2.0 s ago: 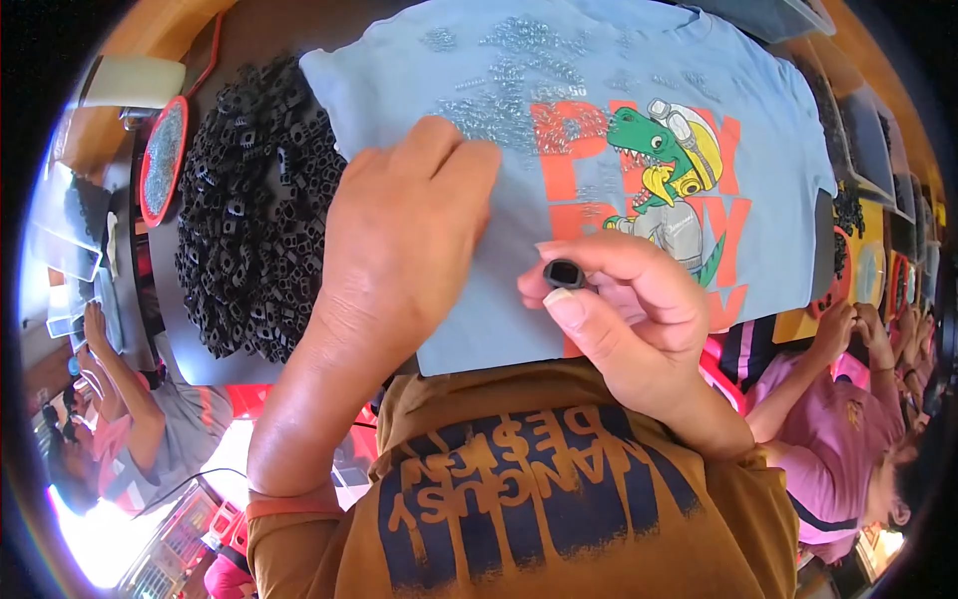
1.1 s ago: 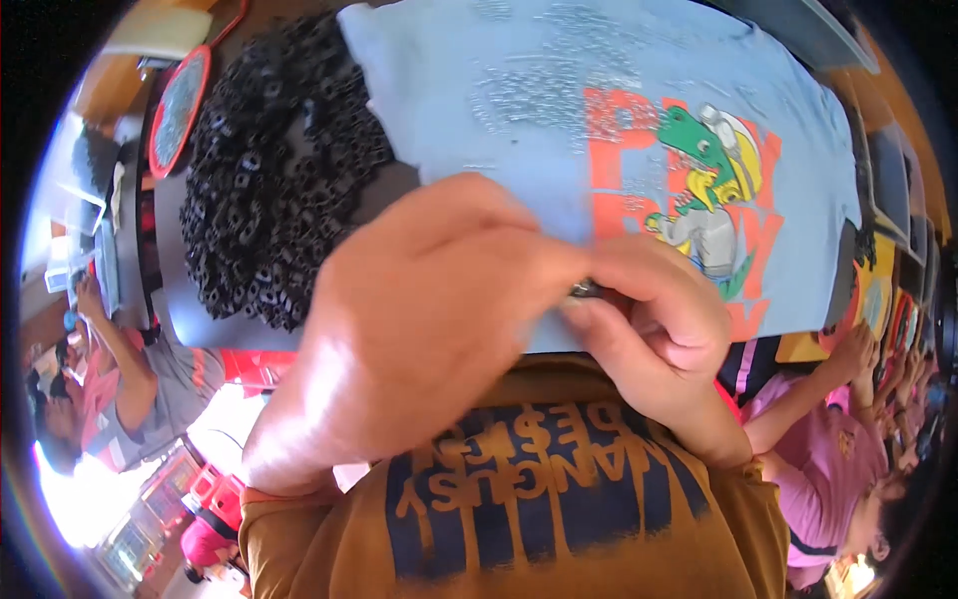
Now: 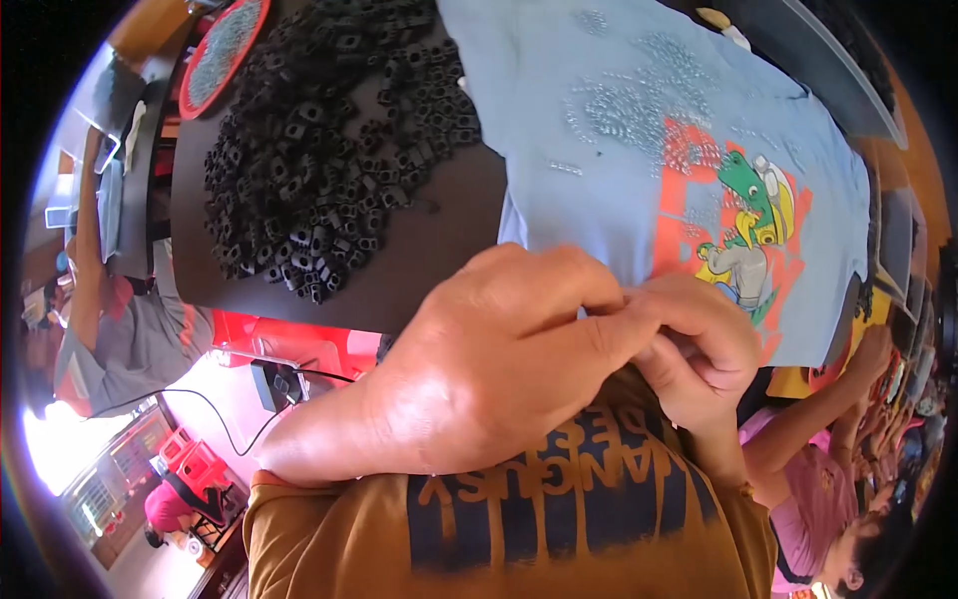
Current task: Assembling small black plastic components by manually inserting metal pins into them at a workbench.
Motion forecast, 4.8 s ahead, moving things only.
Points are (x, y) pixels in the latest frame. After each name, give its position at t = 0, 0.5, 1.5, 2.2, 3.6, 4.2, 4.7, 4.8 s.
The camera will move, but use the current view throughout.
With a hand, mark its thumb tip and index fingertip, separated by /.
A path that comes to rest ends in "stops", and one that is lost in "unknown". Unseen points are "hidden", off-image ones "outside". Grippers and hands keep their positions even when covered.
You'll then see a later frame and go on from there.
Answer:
black plastic cord-lock housing: (632, 317) (639, 312) (616, 320) (622, 305) (686, 235) hidden hidden hidden
small black plastic plunger: hidden hidden (599, 318) (599, 289) hidden hidden hidden hidden
left hand: (591, 352)/(644, 321) (418, 218)/(419, 180) (565, 320)/(596, 298) (572, 297)/(592, 275) (574, 318)/(622, 255) (335, 250)/(319, 209) (387, 145)/(389, 99) (389, 145)/(390, 117)
right hand: (621, 340)/(622, 308) (613, 337)/(623, 289) (605, 344)/(617, 305) (608, 330)/(612, 297) (679, 258)/(678, 215) unknown

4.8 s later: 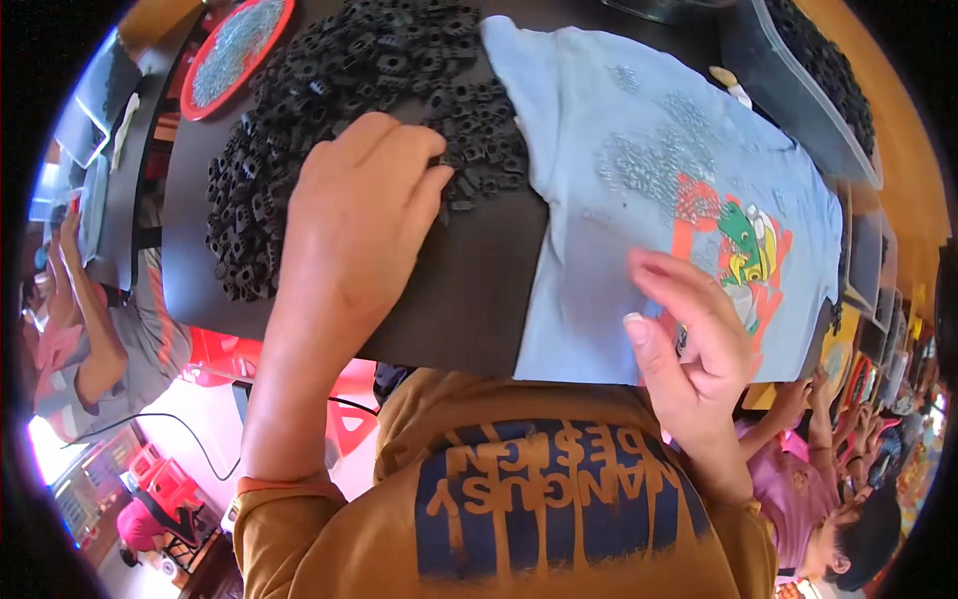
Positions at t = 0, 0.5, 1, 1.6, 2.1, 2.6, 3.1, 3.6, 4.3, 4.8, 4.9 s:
black plastic cord-lock housing: hidden (625, 331) (665, 324) (661, 335) (630, 338) (598, 342) stops
small metal spring: (601, 214) (601, 214) (601, 217) hidden hidden (596, 342) (595, 339) (589, 340) (590, 332) hidden hidden
left hand: (436, 178)/(439, 150) (574, 310)/(582, 287) (576, 228)/(580, 216) (629, 343)/(651, 326) (590, 399)/(627, 353) (444, 222)/(451, 204) (459, 237)/(477, 214) (463, 239)/(489, 219) (529, 348)/(564, 317) (553, 347)/(582, 323) (549, 350)/(583, 326)
right hand: (627, 320)/(641, 273) (616, 355)/(628, 310) (656, 348)/(663, 307) (647, 356)/(655, 320) (603, 384)/(604, 346) (581, 364)/(580, 323) (587, 364)/(580, 318) (587, 361)/(578, 321) (585, 357)/(585, 319) (581, 362)/(590, 332) (583, 362)/(589, 332)

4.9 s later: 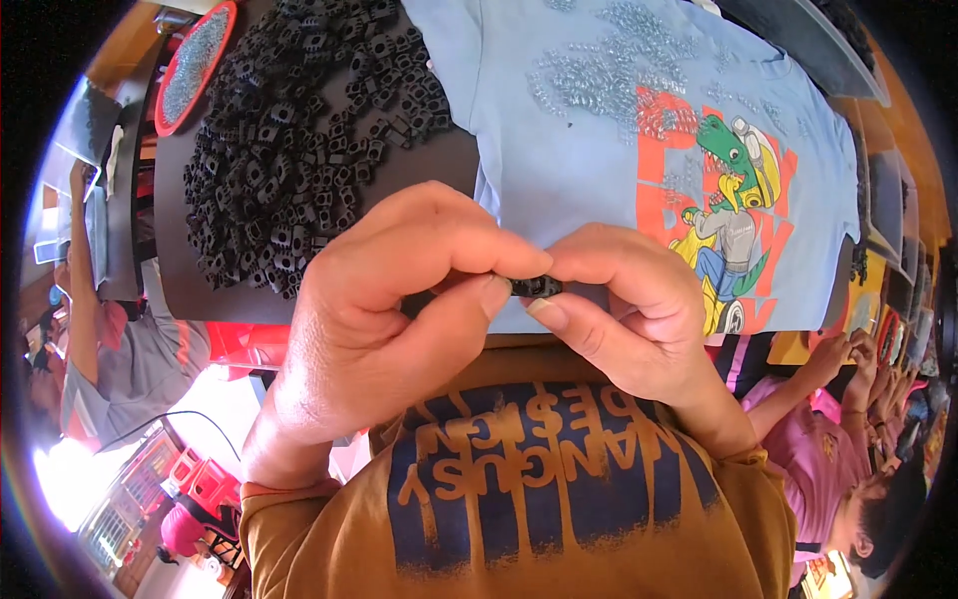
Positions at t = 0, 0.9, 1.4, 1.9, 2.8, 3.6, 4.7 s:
black plastic cord-lock housing: (543, 286) (546, 282) (565, 279) (564, 264) (558, 279) hidden hidden
small black plastic plunger: (518, 286) (527, 282) hidden hidden (538, 272) hidden hidden
left hand: (484, 301)/(523, 269) (493, 296)/(517, 261) (516, 273)/(553, 247) (508, 258)/(550, 233) (506, 296)/(537, 254) (531, 303)/(551, 270) outside
right hand: (538, 313)/(539, 277) (545, 307)/(534, 279) (549, 303)/(538, 273) (549, 292)/(544, 265) (558, 297)/(544, 277) (562, 307)/(545, 285) (567, 286)/(541, 252)

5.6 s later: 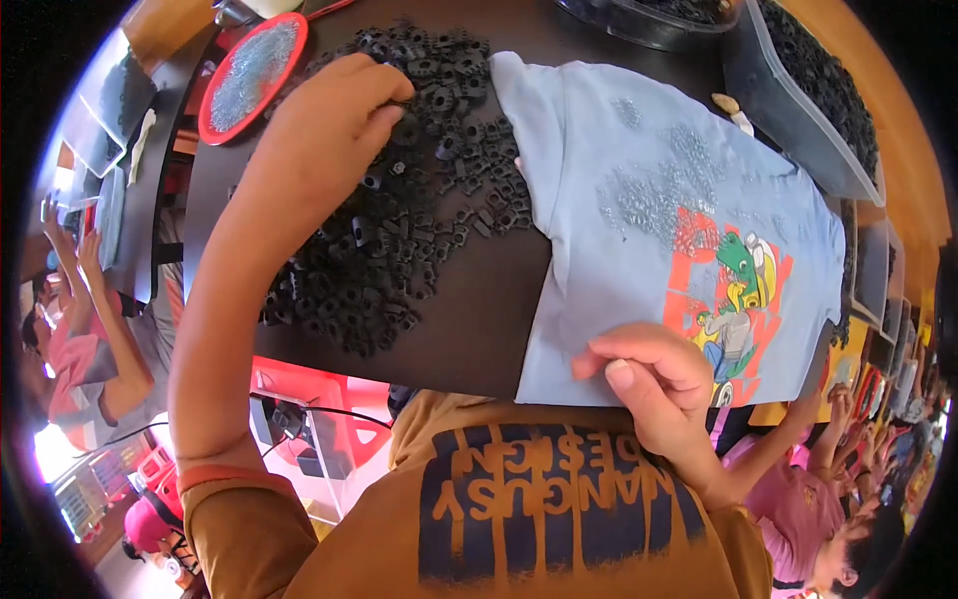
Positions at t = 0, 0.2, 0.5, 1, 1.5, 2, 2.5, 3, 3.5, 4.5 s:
black plastic cord-lock housing: hidden (521, 220) (614, 346) (632, 337) (641, 341) (642, 343) (666, 359) (661, 341) (653, 342) (668, 343)
small metal spring: hidden hidden hidden hidden hidden hidden hidden (648, 306) (655, 336) hidden
left hand: (396, 116)/(404, 95) (478, 222)/(505, 189) (592, 350)/(619, 323) (584, 220)/(601, 198) (581, 216)/(587, 206) (572, 238)/(587, 219) (619, 333)/(618, 309) (613, 301)/(631, 283) (626, 329)/(641, 320) (637, 338)/(629, 324)
right hand: (609, 368)/(592, 345) (610, 368)/(600, 336) (609, 374)/(619, 323) (633, 363)/(644, 328) (647, 362)/(652, 330) (648, 364)/(652, 333) (657, 382)/(678, 346) (657, 365)/(674, 331) (658, 357)/(648, 320) (650, 358)/(664, 325)

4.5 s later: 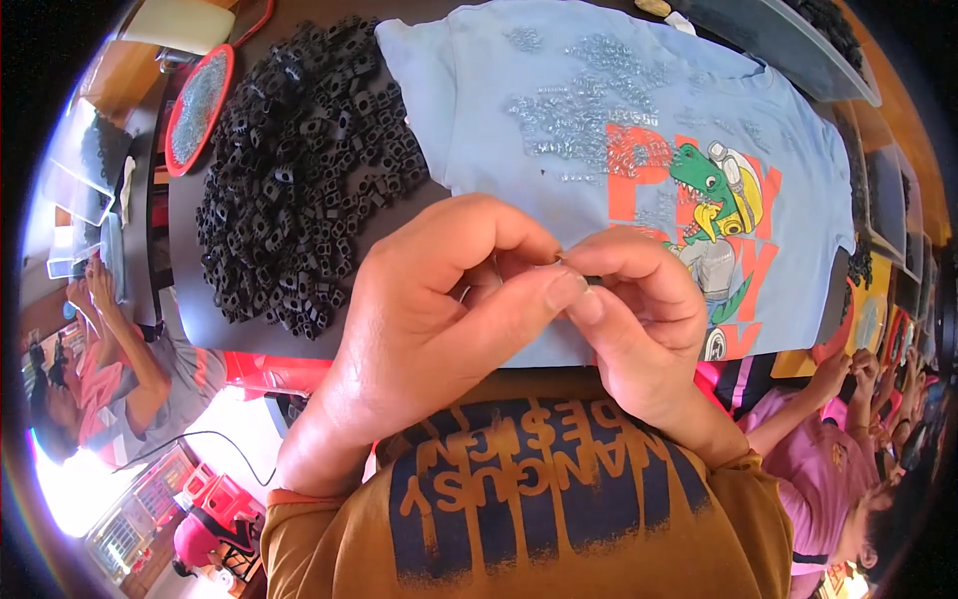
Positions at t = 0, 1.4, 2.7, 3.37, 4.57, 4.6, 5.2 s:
black plastic cord-lock housing: (588, 279) (571, 281) (542, 291) (553, 294) (544, 289) (544, 291) (549, 284)
left hand: (546, 277)/(539, 264) (527, 325)/(538, 259) (471, 293)/(491, 258) (486, 298)/(516, 287) (484, 304)/(516, 249) (484, 301)/(520, 250) (503, 301)/(536, 247)
right hand: (571, 301)/(576, 256) (562, 314)/(574, 250) (534, 325)/(532, 273) (534, 323)/(540, 284) (545, 320)/(548, 277) stops

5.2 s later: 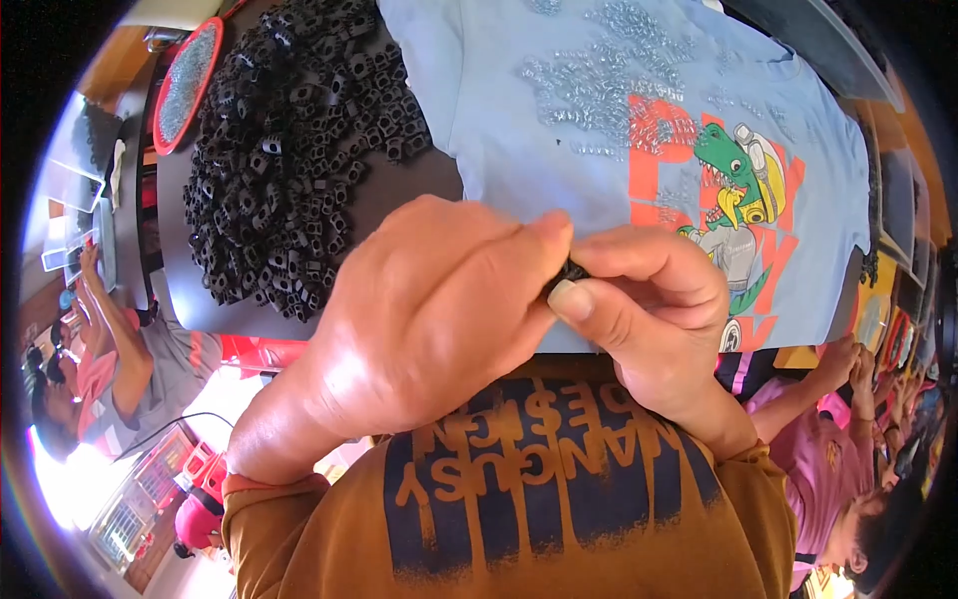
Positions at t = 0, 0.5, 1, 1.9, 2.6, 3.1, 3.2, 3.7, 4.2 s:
black plastic cord-lock housing: (570, 273) (564, 275) (543, 279) (558, 267) (537, 281) (561, 268) (561, 265) (380, 10) hidden
small black plastic plunger: hidden hidden (527, 257) hidden (531, 252) (565, 245) (554, 236) outside hidden
left hand: (516, 287)/(560, 232) (515, 278)/(543, 257) (499, 266)/(515, 253) (531, 259)/(544, 230) (526, 276)/(541, 212) (548, 263)/(553, 211) (538, 266)/(542, 190) (393, 28)/outside unknown
right hand: (565, 309)/(574, 266) (565, 309)/(571, 272) (560, 300)/(546, 257) (583, 284)/(582, 251) (559, 286)/(527, 298) (594, 261)/(543, 279) (585, 267)/(539, 279) (562, 301)/(531, 289) (567, 298)/(535, 292)

